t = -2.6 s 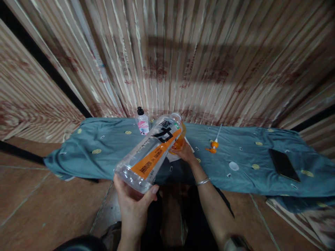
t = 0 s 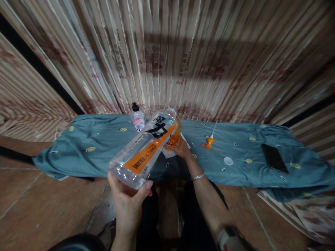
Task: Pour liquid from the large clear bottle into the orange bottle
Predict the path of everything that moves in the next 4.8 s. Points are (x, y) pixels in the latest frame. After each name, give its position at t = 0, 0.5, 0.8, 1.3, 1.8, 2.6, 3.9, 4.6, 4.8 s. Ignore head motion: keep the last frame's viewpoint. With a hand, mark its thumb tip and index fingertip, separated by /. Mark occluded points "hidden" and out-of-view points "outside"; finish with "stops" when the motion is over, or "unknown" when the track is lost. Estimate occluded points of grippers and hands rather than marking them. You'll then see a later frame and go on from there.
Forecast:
left hand: (153, 176)/(124, 166) (156, 174)/(125, 166) (150, 177)/(122, 166) (153, 174)/(124, 166) (151, 172)/(124, 165) (151, 175)/(125, 168) (149, 175)/(124, 166) (145, 174)/(124, 166) (146, 174)/(122, 165)

